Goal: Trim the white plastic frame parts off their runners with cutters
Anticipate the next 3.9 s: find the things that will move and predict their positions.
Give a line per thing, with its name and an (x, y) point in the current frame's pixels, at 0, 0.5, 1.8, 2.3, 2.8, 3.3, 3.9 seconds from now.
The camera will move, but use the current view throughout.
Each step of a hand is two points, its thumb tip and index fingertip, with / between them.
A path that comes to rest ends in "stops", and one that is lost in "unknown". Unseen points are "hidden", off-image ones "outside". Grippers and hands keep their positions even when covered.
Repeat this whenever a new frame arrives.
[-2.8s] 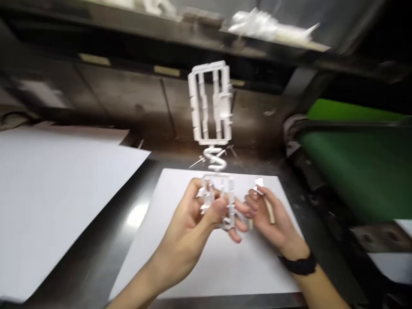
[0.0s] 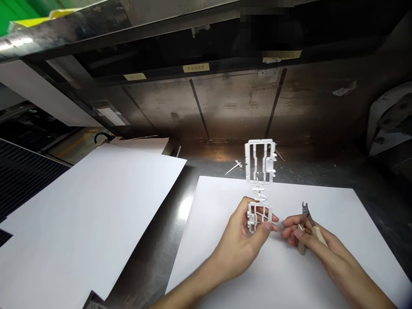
cream-handled cutters: (307, 221) (307, 222) (308, 220) (310, 223) (359, 228) (313, 232) (313, 239)
white plastic frame: (259, 218) (245, 222) (245, 224) (247, 222) (267, 239) (265, 228) (267, 225)
white plastic frame: (260, 160) (248, 153) (242, 155) (243, 157) (293, 181) (293, 170) (323, 188)
white S-shaped runner: (259, 191) (248, 187) (243, 187) (245, 186) (277, 211) (276, 200) (290, 210)
left hand: (277, 218)/(268, 215) (246, 209)/(269, 208) (233, 189)/(269, 219) (233, 187)/(266, 218) (298, 249)/(287, 233) (278, 218)/(274, 222) (291, 224)/(283, 240)
right hand: (296, 225)/(283, 226) (297, 226)/(284, 227) (296, 223)/(285, 223) (291, 228)/(291, 238) (319, 228)/(319, 230) (297, 243)/(300, 235) (296, 242)/(298, 247)

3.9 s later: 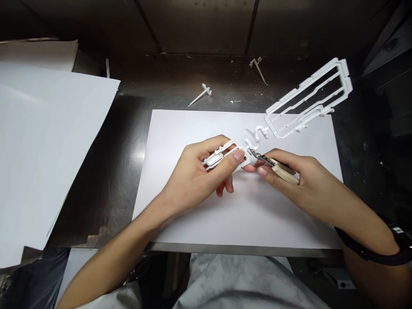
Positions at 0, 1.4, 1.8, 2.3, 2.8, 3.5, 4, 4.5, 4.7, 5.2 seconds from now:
cream-handled cutters: (276, 167) (268, 173) (274, 171) (274, 160) (283, 161) (285, 150) (279, 151) (292, 139) (298, 135) (267, 169)
white plastic frame: (225, 156) (227, 162) (211, 170) (200, 182) hidden hidden hidden hidden hidden hidden
white plastic frame: (309, 98) (298, 125) (228, 127) (210, 130) (242, 155) (238, 150) (235, 150) (228, 150) (225, 159) (219, 160)
white S-shaped runner: (257, 136) (259, 147) (221, 152) (212, 150) (203, 148) (212, 117) (221, 109) (216, 111) (237, 118) (252, 140)
left hand: (255, 149)/(243, 170) (250, 158)/(246, 177) (230, 179)/(221, 186) (220, 160)/(224, 151) (198, 120)/(212, 136) (225, 128)/(251, 130) (236, 141)/(261, 132) (225, 130)/(246, 127) (238, 139)/(245, 151) (244, 161)/(238, 172)
right hand: (258, 171)/(259, 176) (248, 178)/(262, 192) (253, 176)/(283, 193) (257, 163)/(280, 180) (259, 161)/(267, 171) (255, 160)/(253, 177) (257, 161)/(253, 182) (263, 151)/(256, 141) (269, 150)/(260, 153) (248, 174)/(253, 180)

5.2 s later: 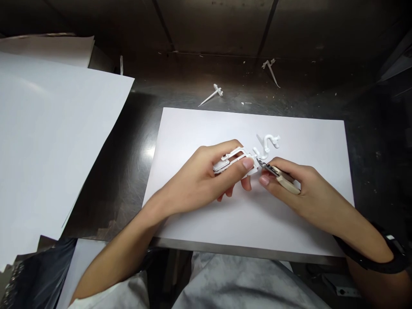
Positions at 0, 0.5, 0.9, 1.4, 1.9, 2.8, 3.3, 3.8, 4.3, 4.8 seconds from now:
cream-handled cutters: (277, 173) (278, 175) (275, 178) (274, 180) (273, 178) (271, 156) stops
white plastic frame: (235, 163) (238, 166) (236, 167) (237, 169) (237, 166) (219, 142) (218, 143) (219, 144) (221, 146) (221, 147)
white S-shaped runner: (268, 144) (269, 150) (266, 154) (265, 156) (259, 149) (265, 131) (257, 79) stops
left hand: (259, 165)/(252, 176) (257, 170)/(257, 181) (253, 170)/(252, 185) (256, 176)/(252, 186) (259, 171)/(253, 181) (192, 104)/(233, 111) (196, 107)/(231, 113) (199, 104)/(233, 111) (203, 110)/(238, 117) (220, 122)/(233, 127)
right hand: (259, 178)/(263, 183) (260, 179)/(267, 189) (258, 182)/(273, 199) (256, 182)/(268, 200) (262, 180)/(286, 197) (274, 160)/(272, 159) (270, 160)/(270, 141) (271, 161)/(271, 147) (272, 161)/(272, 148) (272, 163)/(272, 151)

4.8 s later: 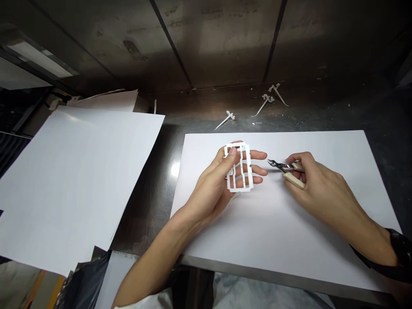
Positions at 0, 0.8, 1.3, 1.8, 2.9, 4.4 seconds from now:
white plastic frame: (239, 167) (212, 170) (212, 167) (213, 167) (232, 201) hidden
left hand: (237, 146)/(248, 148) (225, 156)/(233, 156) (229, 155)/(235, 150) (231, 155)/(234, 155) (245, 214)/(242, 193) (241, 239)/(258, 233)

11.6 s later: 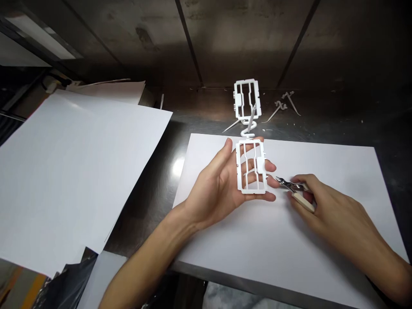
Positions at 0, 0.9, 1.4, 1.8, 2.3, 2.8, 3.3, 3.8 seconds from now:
pair of white frames on a runner: (248, 130) (200, 101) (207, 105) (210, 106) (213, 108) (222, 108) stops
left hand: (231, 140)/(271, 145) (191, 127)/(237, 114) (199, 130)/(242, 120) (201, 132)/(244, 123) (203, 132)/(247, 126) (207, 133)/(255, 130) (207, 131)/(258, 135) (211, 131)/(263, 137)

